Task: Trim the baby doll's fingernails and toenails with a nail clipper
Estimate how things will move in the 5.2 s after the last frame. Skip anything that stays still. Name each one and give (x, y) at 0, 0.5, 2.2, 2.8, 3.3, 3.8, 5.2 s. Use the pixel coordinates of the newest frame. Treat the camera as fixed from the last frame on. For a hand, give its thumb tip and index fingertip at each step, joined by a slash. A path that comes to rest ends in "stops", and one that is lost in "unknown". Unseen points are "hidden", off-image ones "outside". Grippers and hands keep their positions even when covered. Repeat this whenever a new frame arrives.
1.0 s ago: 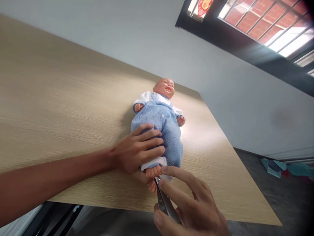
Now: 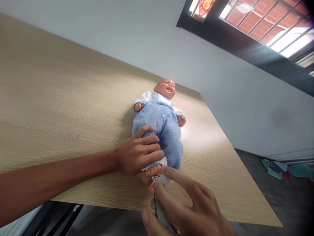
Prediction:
metal nail clipper: (160, 205) (157, 203) hidden (169, 206) (167, 205) (155, 187) hidden
left hand: (160, 162)/(158, 158) (160, 163)/(157, 159) (159, 160)/(159, 158) (163, 162)/(161, 156) (162, 166)/(165, 152) (157, 164)/(166, 152) (162, 173)/(169, 161)

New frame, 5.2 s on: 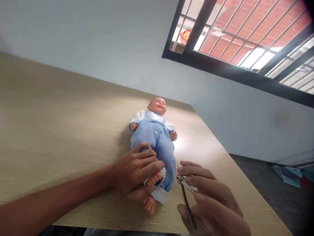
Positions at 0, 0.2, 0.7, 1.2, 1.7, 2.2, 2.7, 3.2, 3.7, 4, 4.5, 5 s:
metal nail clipper: hidden (172, 181) (169, 186) (153, 135) (155, 116) (145, 123) (145, 125) (144, 124) (143, 125) (145, 124) (154, 116) (154, 116)
left hand: (156, 185)/(163, 173) (154, 196)/(159, 187) (155, 210)/(153, 198) (135, 133)/(138, 129) (140, 123)/(141, 122) (141, 121)/(140, 121) (141, 121)/(141, 121) (141, 122)/(140, 121) (141, 122)/(140, 122) (140, 122)/(139, 122) (143, 119)/(140, 117) (143, 116)/(141, 117)

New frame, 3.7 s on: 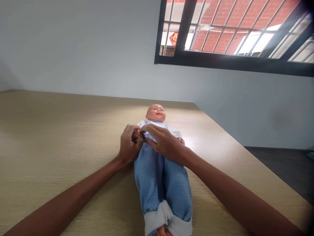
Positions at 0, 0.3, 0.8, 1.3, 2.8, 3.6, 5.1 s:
metal nail clipper: (144, 136) (145, 135) (153, 125) (154, 125) (146, 133) (153, 124) (147, 133)
right hand: (146, 138)/(141, 135) (146, 136)/(143, 133) (148, 130)/(152, 124) (149, 128)/(153, 124) (149, 130)/(144, 136) (149, 126)/(152, 120) (149, 134)/(142, 130)

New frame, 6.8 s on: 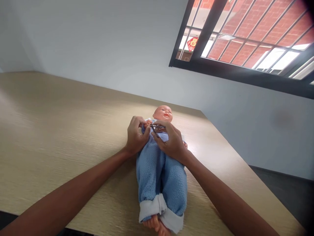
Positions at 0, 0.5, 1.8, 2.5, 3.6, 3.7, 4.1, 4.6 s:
metal nail clipper: (158, 128) (153, 132) (161, 126) (157, 131) (153, 134) (167, 121) (210, 116) (204, 141)
left hand: (149, 125)/(147, 126) (149, 124)/(146, 126) (149, 127)/(146, 128) (146, 127)/(146, 128) (147, 128)/(146, 122) (148, 130)/(150, 121) (152, 135)/(143, 139) (184, 145)/(184, 146)
right hand: (153, 133)/(153, 123) (155, 132)/(148, 125) (157, 126)/(160, 125) (152, 133)/(151, 125) (154, 135)/(148, 132) (167, 123)/(167, 116) (204, 118)/(208, 114) (199, 144)/(205, 141)

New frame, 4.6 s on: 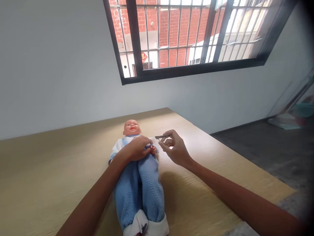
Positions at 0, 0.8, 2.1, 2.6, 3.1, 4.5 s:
metal nail clipper: (162, 137) (157, 145) (152, 146) (155, 144) (164, 139) (154, 147)
right hand: (159, 141)/(164, 136) (154, 152)/(159, 142) (151, 148)/(152, 147) (151, 147)/(156, 144) (161, 136)/(166, 137) (151, 147)/(154, 148)

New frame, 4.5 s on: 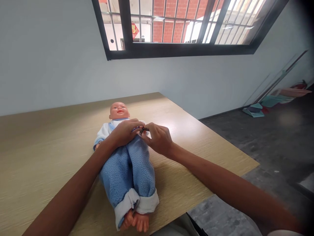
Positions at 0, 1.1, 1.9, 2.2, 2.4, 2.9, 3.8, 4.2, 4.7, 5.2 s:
metal nail clipper: (145, 130) (155, 121) (158, 123) (163, 122) (159, 123) (144, 135) (144, 132) (143, 131) (156, 122) (147, 133)
right hand: (142, 130)/(144, 132) (150, 120)/(156, 119) (157, 117)/(160, 120) (161, 115)/(164, 119) (156, 118)/(160, 121) (142, 138)/(145, 136) (142, 133)/(143, 134) (140, 130)/(138, 126) (152, 122)/(154, 116) (143, 138)/(143, 131)

